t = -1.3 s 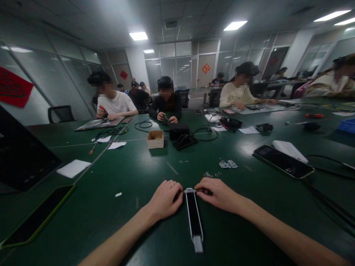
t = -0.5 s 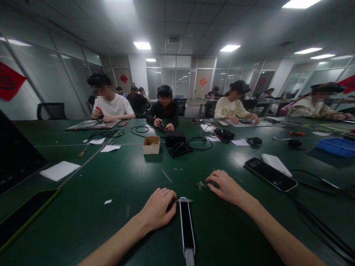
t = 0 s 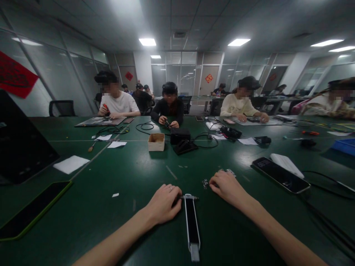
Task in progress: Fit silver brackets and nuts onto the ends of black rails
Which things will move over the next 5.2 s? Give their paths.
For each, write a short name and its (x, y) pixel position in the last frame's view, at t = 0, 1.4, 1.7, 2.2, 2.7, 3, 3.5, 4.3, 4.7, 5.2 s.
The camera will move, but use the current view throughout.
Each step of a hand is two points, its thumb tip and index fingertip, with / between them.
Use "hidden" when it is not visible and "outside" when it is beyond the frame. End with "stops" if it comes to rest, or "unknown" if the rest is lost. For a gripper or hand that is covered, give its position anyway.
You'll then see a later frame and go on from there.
small silver nut: hidden (189, 200) (184, 197) (181, 197) (182, 198) (183, 198) hidden hidden hidden hidden
left hand: (180, 201)/(181, 200) (189, 207)/(190, 207) (181, 199)/(183, 199) (178, 201)/(179, 198) (180, 201)/(180, 198) (181, 201)/(182, 199) (180, 200)/(181, 199) (180, 200)/(182, 198) (180, 202)/(182, 197) (181, 204)/(183, 197)
right hand: (212, 184)/(210, 186) (194, 204)/(191, 205) (196, 200)/(193, 199) (200, 200)/(199, 201) (198, 199)/(196, 199) (198, 199)/(196, 199) (202, 193)/(200, 193) (209, 185)/(205, 184) (210, 184)/(205, 182) (210, 185)/(209, 186)

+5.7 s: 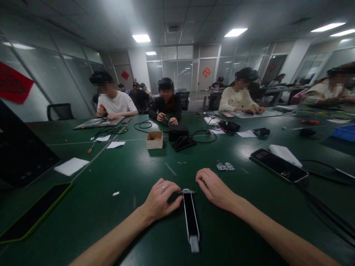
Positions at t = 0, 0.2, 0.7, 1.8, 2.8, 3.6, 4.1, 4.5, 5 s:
small silver nut: hidden hidden (185, 197) (178, 192) (180, 192) (180, 192) (181, 192) hidden hidden
left hand: (180, 196)/(181, 192) (185, 201)/(186, 198) (185, 200)/(187, 198) (176, 191)/(175, 193) (178, 194)/(178, 194) (177, 194)/(179, 193) (179, 194)/(182, 193) (179, 195)/(186, 191) (179, 197)/(185, 186)
right hand: (199, 181)/(197, 184) (190, 196)/(186, 200) (189, 197)/(186, 200) (195, 192)/(196, 195) (195, 193)/(196, 195) (195, 193)/(196, 195) (195, 193)/(196, 195) (195, 193)/(195, 195) (203, 182)/(202, 183)

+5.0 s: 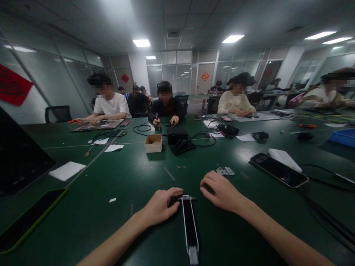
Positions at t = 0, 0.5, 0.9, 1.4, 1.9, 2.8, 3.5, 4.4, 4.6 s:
small silver nut: hidden hidden hidden hidden (183, 203) (176, 196) (177, 199) stops
left hand: (178, 204)/(184, 193) (177, 204)/(183, 194) (177, 204)/(183, 194) (177, 205)/(183, 194) (183, 204)/(183, 203) (172, 196)/(176, 195) (175, 202)/(176, 200) stops
right hand: (203, 188)/(202, 189) (211, 183)/(206, 182) (206, 188)/(204, 189) (204, 188)/(204, 187) (189, 202)/(186, 206) (195, 195)/(191, 194) (197, 199)/(195, 201) stops

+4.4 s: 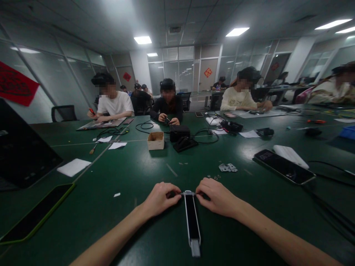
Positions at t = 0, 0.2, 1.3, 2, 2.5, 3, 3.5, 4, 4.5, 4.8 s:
small silver nut: hidden hidden hidden hidden hidden hidden hidden (189, 201) (183, 193) (178, 195)
left hand: (179, 197)/(181, 195) (179, 198)/(181, 194) (180, 199)/(181, 194) (179, 197)/(181, 195) (180, 198)/(182, 194) (180, 199)/(182, 192) (179, 199)/(181, 187) (187, 203)/(189, 204) (180, 195)/(183, 193) (174, 196)/(177, 193)
right hand: (199, 195)/(198, 197) (199, 195)/(197, 197) (209, 184)/(204, 181) (220, 174)/(216, 173) (209, 181)/(208, 182) (207, 181)/(208, 182) (205, 182)/(205, 185) (192, 201)/(189, 205) (196, 193)/(194, 196) (202, 189)/(199, 190)

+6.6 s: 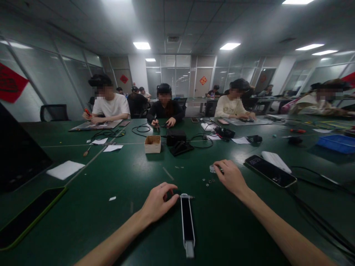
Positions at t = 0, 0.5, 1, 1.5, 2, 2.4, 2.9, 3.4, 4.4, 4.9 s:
silver bracket: (214, 169) (180, 199) (172, 196) (173, 194) (174, 197) (175, 203) (177, 200) hidden hidden hidden
silver bracket: (225, 172) (225, 172) (225, 172) (225, 172) (225, 172) (225, 172) (225, 172) (225, 172) (198, 191) (198, 195)
left hand: (177, 196)/(178, 190) (176, 201)/(175, 205) (169, 190)/(168, 199) (172, 191)/(170, 198) (174, 193)/(173, 193) (174, 193)/(172, 198) (175, 193)/(174, 196) (175, 196)/(175, 197) stops
right hand: (215, 167)/(213, 167) (186, 201)/(184, 202) (196, 198)/(196, 201) (195, 199)/(195, 202) (194, 199)/(196, 203) (195, 200)/(199, 206) (194, 198)/(198, 203) (198, 187)/(201, 190) (195, 193)/(190, 184) (193, 197)/(190, 193)

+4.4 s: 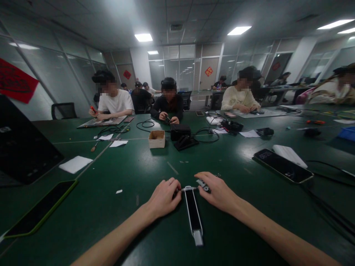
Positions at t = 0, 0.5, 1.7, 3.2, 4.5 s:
silver bracket: (203, 185) (203, 189) (200, 192) stops
small silver nut: hidden hidden (214, 176) (197, 188) hidden
right hand: (200, 187)/(194, 179) (198, 191)/(195, 187) (216, 177)/(215, 178) (200, 189)/(197, 189) (222, 177)/(218, 175)

